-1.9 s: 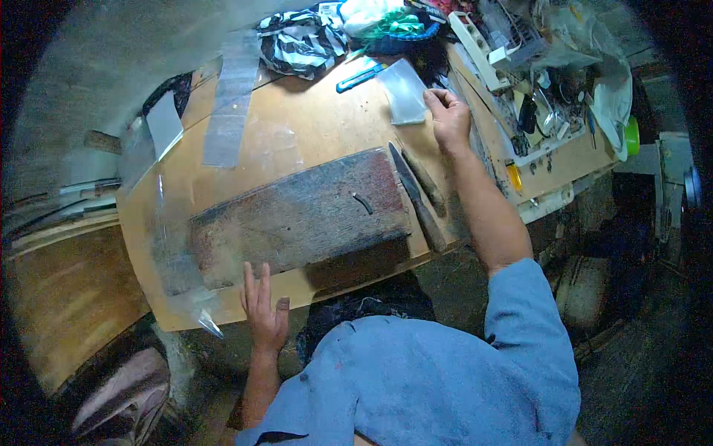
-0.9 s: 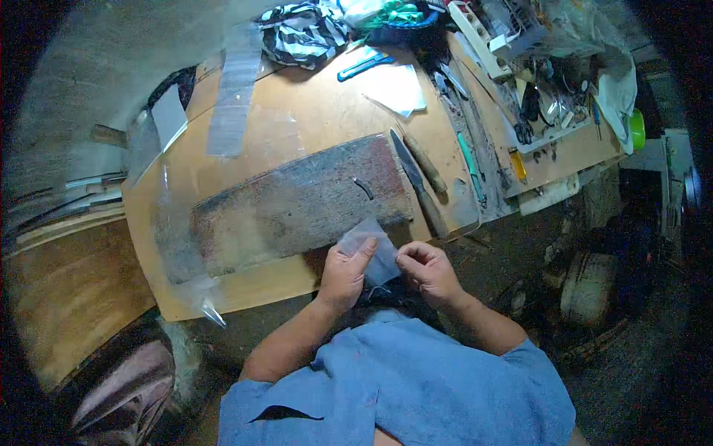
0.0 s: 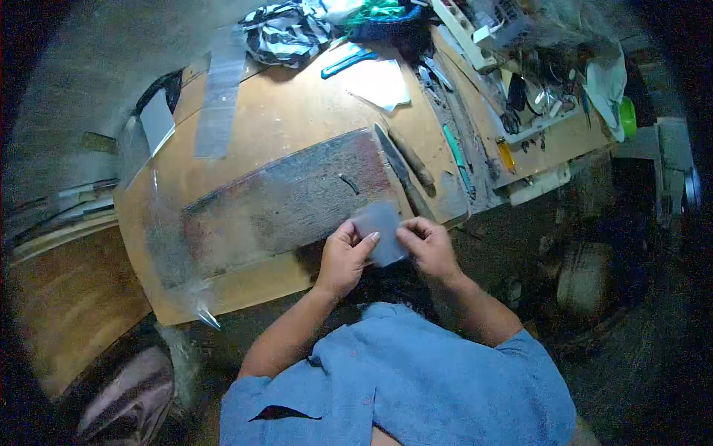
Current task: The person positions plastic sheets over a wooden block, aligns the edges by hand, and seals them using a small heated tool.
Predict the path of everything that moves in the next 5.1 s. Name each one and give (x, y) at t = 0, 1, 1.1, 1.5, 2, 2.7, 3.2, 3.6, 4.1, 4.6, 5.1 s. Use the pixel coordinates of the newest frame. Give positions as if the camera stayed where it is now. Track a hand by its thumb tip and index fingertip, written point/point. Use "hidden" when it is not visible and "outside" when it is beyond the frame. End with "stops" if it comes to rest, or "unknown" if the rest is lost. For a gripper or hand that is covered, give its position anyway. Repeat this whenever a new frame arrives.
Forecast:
small bunch of translucent plastic squares: (382, 233) (412, 174) (414, 175) (412, 176) (415, 173) (415, 190) (410, 179) stops
small clear plastic sheet: hidden hidden hidden hidden hidden hidden hidden hidden (458, 192) (448, 205) (387, 241)
left hand: (377, 233)/(377, 219) (374, 250)/(371, 232) (374, 250)/(370, 233) (370, 253)/(368, 237) (373, 254)/(370, 236) (406, 206)/(404, 195) (387, 219)/(396, 228) (377, 214)/(389, 222) (406, 188)/(411, 193) (404, 196)/(389, 175) (379, 239)/(380, 240)
right hand: (399, 230)/(396, 231) (429, 170)/(433, 170) (431, 169)/(435, 168) (427, 171)/(434, 176) (438, 165)/(438, 160) (445, 190)/(441, 189) (413, 222)/(409, 220) (414, 214)/(411, 217) (474, 171)/(470, 174) (460, 190)/(454, 189) (396, 234)/(392, 230)

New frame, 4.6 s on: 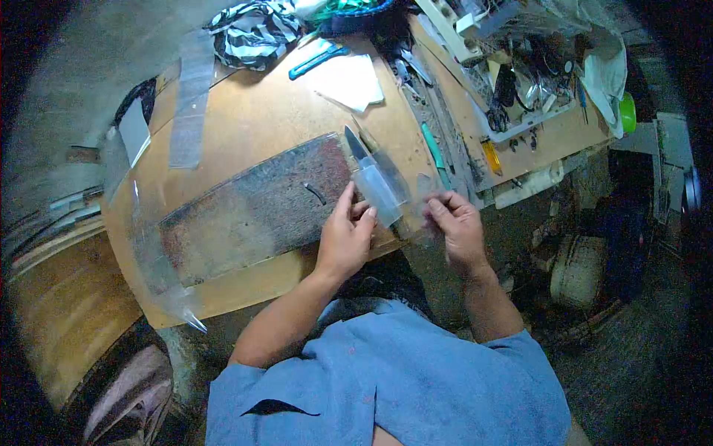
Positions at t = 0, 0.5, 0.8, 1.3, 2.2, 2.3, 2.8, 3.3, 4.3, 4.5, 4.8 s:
small clear plastic sheet: (418, 219) (348, 259) (312, 279) (264, 318) (250, 308) (257, 300) (259, 283) (254, 278) stops
small clear plastic sheet: hidden hidden hidden hidden (307, 297) (322, 327) (358, 427) (362, 435) stops
long clear plastic sheet: hidden (242, 183) (242, 183) (242, 183) (242, 183) (242, 183) (242, 183) (242, 183) (250, 200) stops
left hand: (370, 208)/(357, 184) (339, 258)/(341, 258) (304, 283)/(309, 289) (253, 312)/(261, 319) (207, 340)/(214, 338) (205, 375)/(205, 366) (198, 418)/(197, 412) (217, 333)/(219, 307) (275, 294)/(249, 263) stops
right hand: (431, 202)/(425, 200) (357, 253)/(353, 249) (320, 281)/(323, 281) (268, 315)/(270, 313) (263, 309)/(262, 303) (266, 304)/(266, 298) (266, 283)/(267, 283) (259, 273)/(263, 272) (288, 275)/(268, 246) (283, 268)/(269, 243) (298, 208)/(305, 190)

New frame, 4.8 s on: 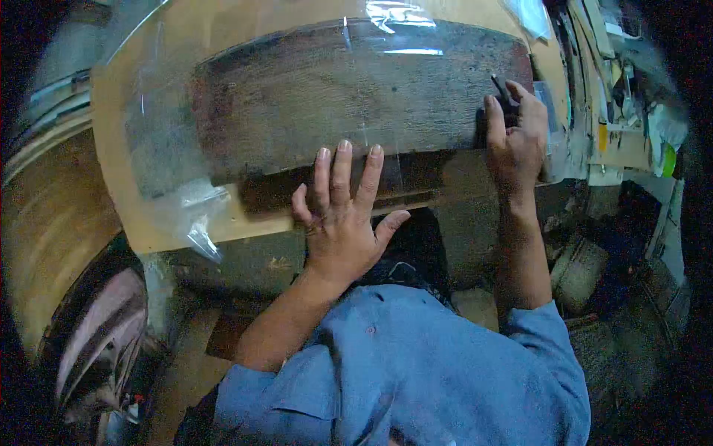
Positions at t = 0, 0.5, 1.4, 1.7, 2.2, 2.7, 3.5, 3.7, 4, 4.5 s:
small clear plastic sheet: (385, 176) (387, 174) (390, 174) (386, 176) (380, 179) (376, 188) (362, 199) hidden hidden hidden
long clear plastic sheet: (394, 58) (398, 54) (395, 56) (396, 56) (397, 55) (397, 55) (386, 83) (286, 159) (297, 352) (346, 126)
small curved smoldering incense stick: (502, 89) (500, 84) (400, 143) (382, 141) (435, 99) (489, 70) stops
left hand: (403, 214)/(377, 153) (401, 214)/(378, 153) (395, 212)/(375, 154) (396, 207)/(371, 154) (400, 214)/(372, 155) (390, 239)/(372, 185) (291, 174)/(317, 177) (251, 226)/(247, 228) (206, 415)/(219, 415) (68, 129)/(63, 116)
right hand: (494, 97)/(512, 81) (506, 86)/(513, 81) (419, 151)/(413, 135) (395, 151)/(392, 135) (436, 116)/(438, 97) (491, 105)/(500, 101) (356, 231)/(356, 229) (371, 300)/(383, 275) (309, 333)/(191, 292) (404, 82)/(401, 89)

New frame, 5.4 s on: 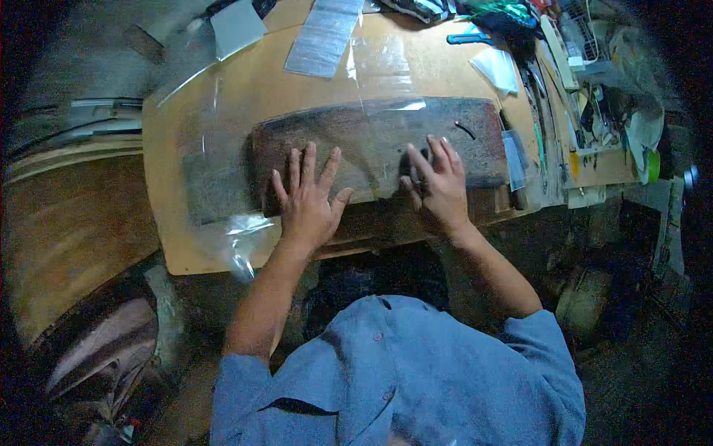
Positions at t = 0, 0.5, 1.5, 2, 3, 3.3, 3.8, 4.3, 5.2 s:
small clear plastic sheet: (430, 432) (430, 432) (375, 224) (389, 213) stops
long clear plastic sheet: (384, 117) (388, 116) (396, 126) (399, 129) (401, 128) (400, 128) (400, 127) (398, 128) (398, 120)
small curved smoldering incense stick: (466, 129) (466, 129) (466, 129) (466, 129) (466, 129) (469, 127) (394, 194) (388, 190) (460, 126)
left hand: (346, 190)/(336, 150) (345, 207)/(333, 165) (360, 249)/(339, 214) (407, 246)/(385, 205) (405, 243)/(388, 198) (403, 242)/(388, 198) (400, 241)/(386, 199) (402, 240)/(385, 198) (396, 256)/(376, 220)
right hand: (409, 175)/(414, 143) (412, 194)/(425, 160) (389, 222)/(387, 229) (388, 217)/(384, 222) (473, 132)/(481, 120) (474, 129)/(480, 124) (407, 203)/(405, 185) (401, 196)/(399, 186) (467, 170)/(470, 163)

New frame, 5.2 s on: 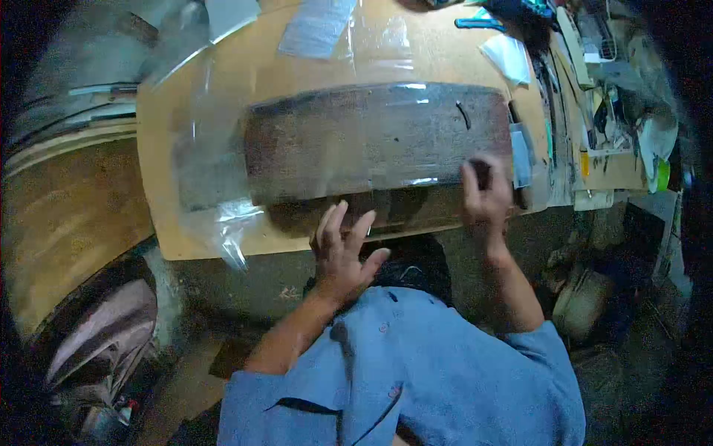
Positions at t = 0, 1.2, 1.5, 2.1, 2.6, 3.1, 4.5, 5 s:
long clear plastic sheet: (396, 106) (214, 162) (221, 181) (206, 159) hidden hidden hidden hidden
stack of long plastic strips: (317, 25) (317, 25) (317, 25) (317, 25) (317, 25) (317, 25) outside (330, 1)
left hand: (388, 252)/(368, 213) (156, 244)/(155, 233) (201, 252)/(195, 248) (234, 191)/(214, 164) (226, 175)/(195, 158) (222, 216)/(194, 202) (329, 40)/(306, 26) (315, 43)/(304, 33)
right hand: (469, 164)/(473, 156) (359, 245)/(365, 235) (343, 250)/(350, 239) (369, 255)/(375, 241) (438, 251)/(438, 244) (522, 200)/(523, 190) (526, 263)/(524, 248) (472, 298)/(471, 297)

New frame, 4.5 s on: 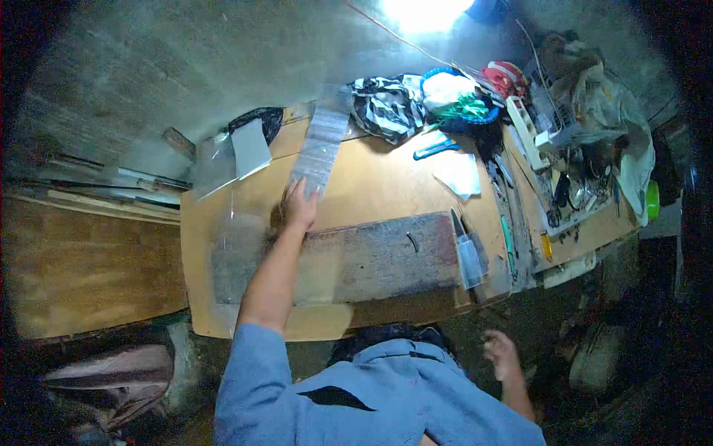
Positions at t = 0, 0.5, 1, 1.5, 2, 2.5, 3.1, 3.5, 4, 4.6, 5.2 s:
stack of long plastic strips: (320, 148) (320, 150) (320, 143) (315, 211) (308, 343) (306, 362) (304, 269) (290, 153) (289, 165) stops
long clear plastic sheet: hidden hidden hidden hidden hidden hidden (220, 363) (221, 372) (293, 341) (317, 341) (299, 334)
left hand: (317, 191)/(302, 178) (312, 186)/(304, 178) (310, 174)/(290, 171) (290, 221)/(289, 205) (280, 347)/(280, 334) (273, 351)/(276, 356) (204, 367)/(203, 361) (210, 385)/(211, 383) (269, 352)/(274, 355) (300, 350)/(302, 339) (252, 314)/(260, 318)
right hand: (485, 346)/(486, 334) (455, 381)/(456, 380) (458, 388)/(459, 386) (437, 316)/(427, 314) (310, 341)/(306, 329) (307, 342)/(308, 335) (298, 245)/(302, 240) (317, 135)/(332, 127) (313, 312)/(305, 312) (307, 351)/(306, 344) (339, 320)/(341, 323)

